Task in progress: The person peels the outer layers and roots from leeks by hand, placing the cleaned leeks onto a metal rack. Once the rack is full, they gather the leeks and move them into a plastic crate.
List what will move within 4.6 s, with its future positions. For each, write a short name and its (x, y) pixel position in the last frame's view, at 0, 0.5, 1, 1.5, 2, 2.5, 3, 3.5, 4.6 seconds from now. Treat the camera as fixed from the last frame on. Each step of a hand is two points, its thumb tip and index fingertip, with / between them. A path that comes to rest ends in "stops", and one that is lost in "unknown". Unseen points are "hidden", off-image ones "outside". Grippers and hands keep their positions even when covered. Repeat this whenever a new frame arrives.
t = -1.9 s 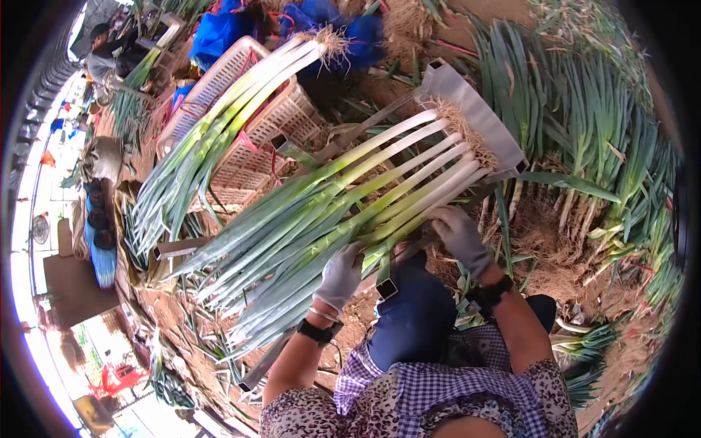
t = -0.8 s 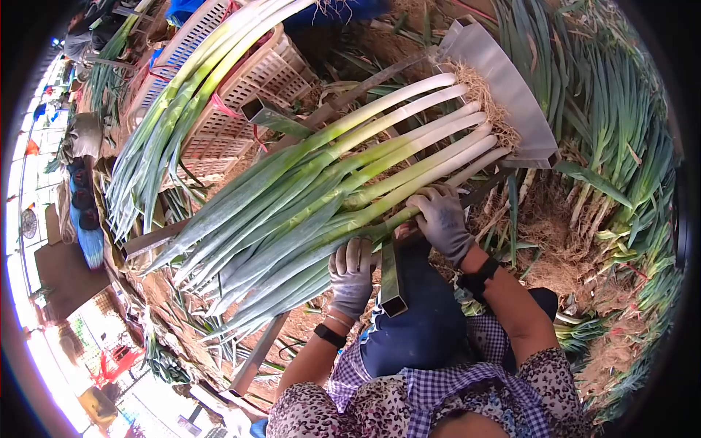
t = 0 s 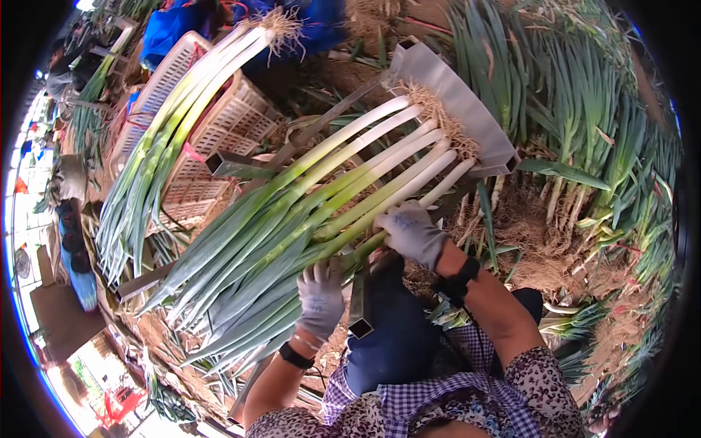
peeled leek: (332, 204) (332, 204) (332, 204) (332, 204) (332, 204) (316, 200) (331, 204) stops
peeled leek: (336, 224) (336, 224) (331, 229) (332, 231) (332, 231) (332, 231) (347, 232) (339, 243) (344, 239)
peeled leek: (344, 238) (337, 246) (343, 253) (347, 251) (353, 248) (352, 249) (352, 249) (352, 249) hidden
left hand: (336, 282)/(333, 259) (337, 291)/(338, 267) (327, 268)/(325, 249) (329, 274)/(328, 266) (330, 263)/(321, 237) (302, 251)/(292, 232) (318, 267)/(315, 260) (314, 267)/(314, 250) (307, 228)/(308, 205)
right hand: (386, 235)/(381, 229) (384, 242)/(380, 234) (388, 243)/(381, 234) (391, 234)/(385, 226) (391, 228)/(381, 218) (389, 226)/(382, 216) (386, 224)/(383, 215) (394, 195)/(394, 188) (393, 183)/(395, 175)

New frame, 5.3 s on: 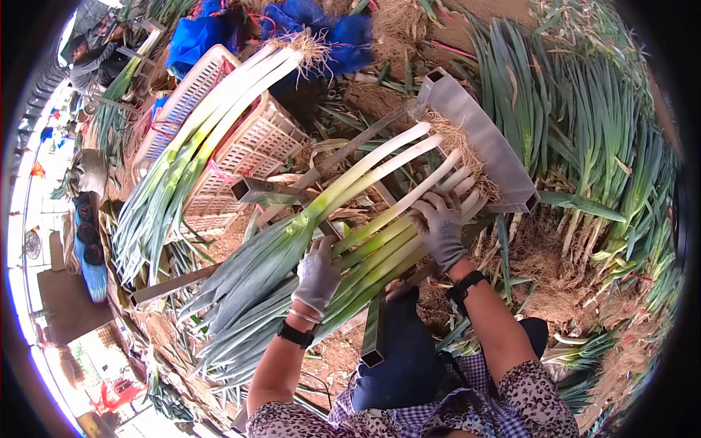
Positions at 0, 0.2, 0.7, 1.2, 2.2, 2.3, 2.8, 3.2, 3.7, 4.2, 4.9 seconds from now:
peeled leek: (328, 209) (328, 209) (328, 209) (328, 209) (328, 209) (328, 209) (328, 209) (328, 209) (328, 209) (311, 218) (339, 239)
left hand: (337, 256)/(335, 241) (333, 247)/(331, 240) (319, 245)/(328, 238) (333, 249)/(336, 246) (327, 262)/(316, 232) (325, 262)/(317, 232) (323, 259)/(328, 239) (331, 264)/(341, 242) (335, 262)/(339, 248) (297, 226)/(290, 206) (333, 255)/(333, 235)
right hand: (414, 216)/(417, 205) (413, 216)/(417, 204) (413, 217)/(416, 204) (412, 218)/(419, 202) (414, 217)/(417, 206) (414, 215)/(418, 206) (413, 215)/(416, 205) (419, 214)/(421, 203) (406, 209)/(408, 187) (407, 210)/(408, 190) (407, 201)/(409, 186)

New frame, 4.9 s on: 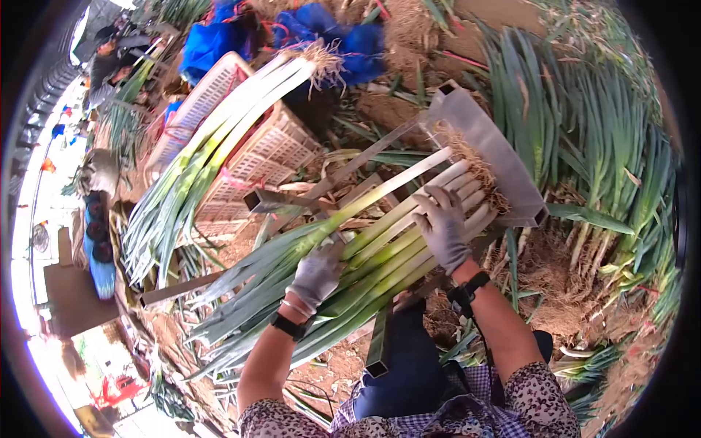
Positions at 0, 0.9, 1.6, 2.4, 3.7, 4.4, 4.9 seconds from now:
peeled leek: (329, 227) (340, 238) (331, 247) (331, 247) hidden hidden hidden
peeled leek: hidden hidden (184, 168) (182, 140) (343, 225) (327, 236) (327, 236)
peeled leek: hidden hidden hidden (213, 147) (213, 147) (212, 150) (179, 128)
left hand: (343, 265)/(343, 245) (334, 250)/(328, 243) (210, 191)/(207, 183) (182, 154)/(173, 137) (335, 235)/(337, 222) (200, 163)/(198, 151) (167, 153)/(162, 129)
right hand: (417, 214)/(419, 200) (408, 213)/(408, 202) (390, 212)/(385, 198) (390, 212)/(386, 199) (390, 203)/(387, 181) (389, 206)/(388, 187) (390, 207)/(389, 188)

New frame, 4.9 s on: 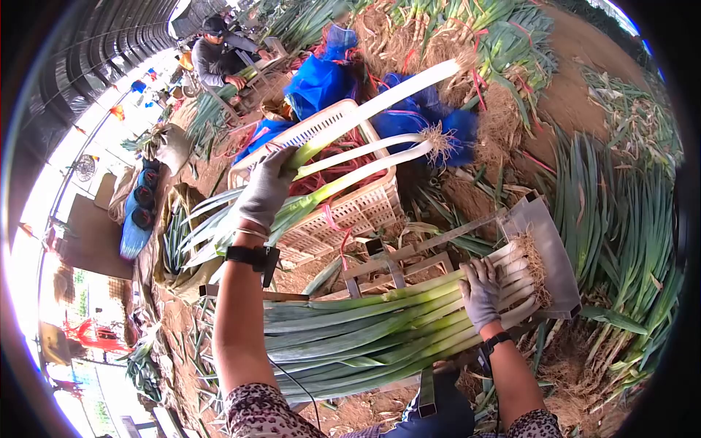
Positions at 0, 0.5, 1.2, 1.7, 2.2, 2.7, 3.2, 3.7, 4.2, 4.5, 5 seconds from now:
peeled leek: (303, 153) (349, 147) (398, 271) (383, 288) (389, 277) (402, 286) (405, 286) (405, 286) (405, 286) hidden hidden
peeled leek: (315, 198) (315, 198) (315, 198) (315, 198) (315, 198) (315, 198) (315, 198) (318, 195) (334, 161) (397, 283) (387, 285)
left hand: (295, 172)/(297, 149) (347, 154)/(362, 130) (390, 288)/(400, 268) (380, 302)/(381, 286) (385, 290)/(388, 271) (392, 301)/(394, 280) (302, 184)/(299, 168) (306, 180)/(310, 170) (312, 176)/(321, 153) (377, 291)/(386, 277) (376, 298)/(372, 277)
right hand: (461, 283)/(465, 267) (463, 283)/(468, 268) (464, 282)/(470, 265) (462, 282)/(469, 265) (461, 282)/(467, 264) (446, 279)/(447, 262) (445, 278)/(445, 260) (444, 277)/(446, 260) (446, 277)/(448, 262) (449, 277)/(453, 262) (447, 277)/(452, 266)

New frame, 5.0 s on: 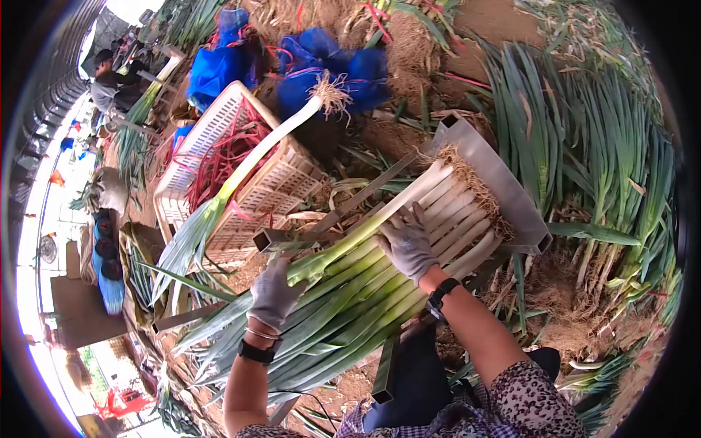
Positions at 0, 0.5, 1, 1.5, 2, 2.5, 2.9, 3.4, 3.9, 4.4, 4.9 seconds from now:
peeled leek: (222, 197) (222, 197) (222, 197) (222, 197) (222, 197) (221, 198) (223, 202) (190, 165) hidden (253, 318) (331, 257)
left hand: (306, 282)/(294, 262) (294, 267)/(298, 256) (304, 273)/(303, 249) (310, 263)/(311, 247) (310, 269)/(303, 257) (224, 209)/(209, 191) (226, 210)/(216, 201) (196, 183)/(176, 152) unknown
right hand: (378, 237)/(380, 224) (377, 237)/(376, 218) (384, 229)/(382, 215) (383, 214)/(388, 191) (334, 268)/(330, 232) (332, 269)/(326, 234) (347, 273)/(345, 235) (410, 290)/(416, 257) (495, 396)/(501, 378) (477, 399)/(486, 379) (476, 410)/(487, 393)

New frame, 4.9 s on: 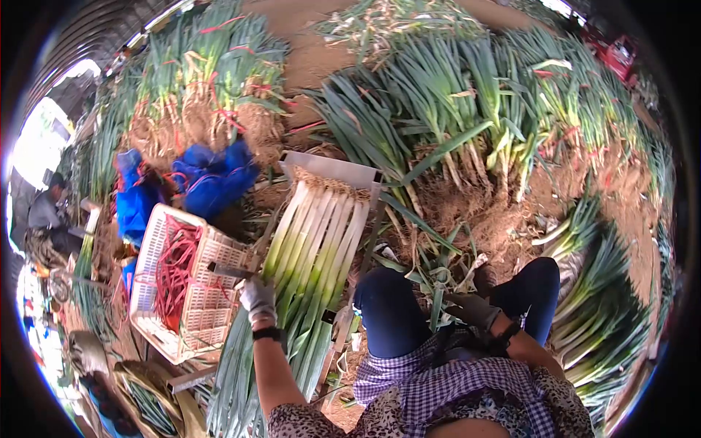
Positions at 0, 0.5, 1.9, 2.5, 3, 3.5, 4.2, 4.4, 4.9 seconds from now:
unpeeled leek with roots: hidden hidden (435, 130) (418, 136) (459, 97) (593, 148) (516, 191) (527, 171) (516, 179)
left hand: (272, 279)/(260, 284) (272, 274)/(260, 281) (407, 166)/(414, 166) (398, 172)/(408, 173) (416, 167)/(422, 167) (441, 183)/(446, 192) (450, 180)/(450, 172) (438, 175)/(444, 165) (433, 172)/(450, 170)
right hand: (447, 311)/(447, 297) (460, 325)/(458, 308) (421, 213)/(425, 206) (413, 225)/(421, 220) (434, 187)/(432, 196) (527, 255)/(523, 248) (476, 204)/(470, 201) (465, 266)/(467, 270) (473, 241)/(478, 220)

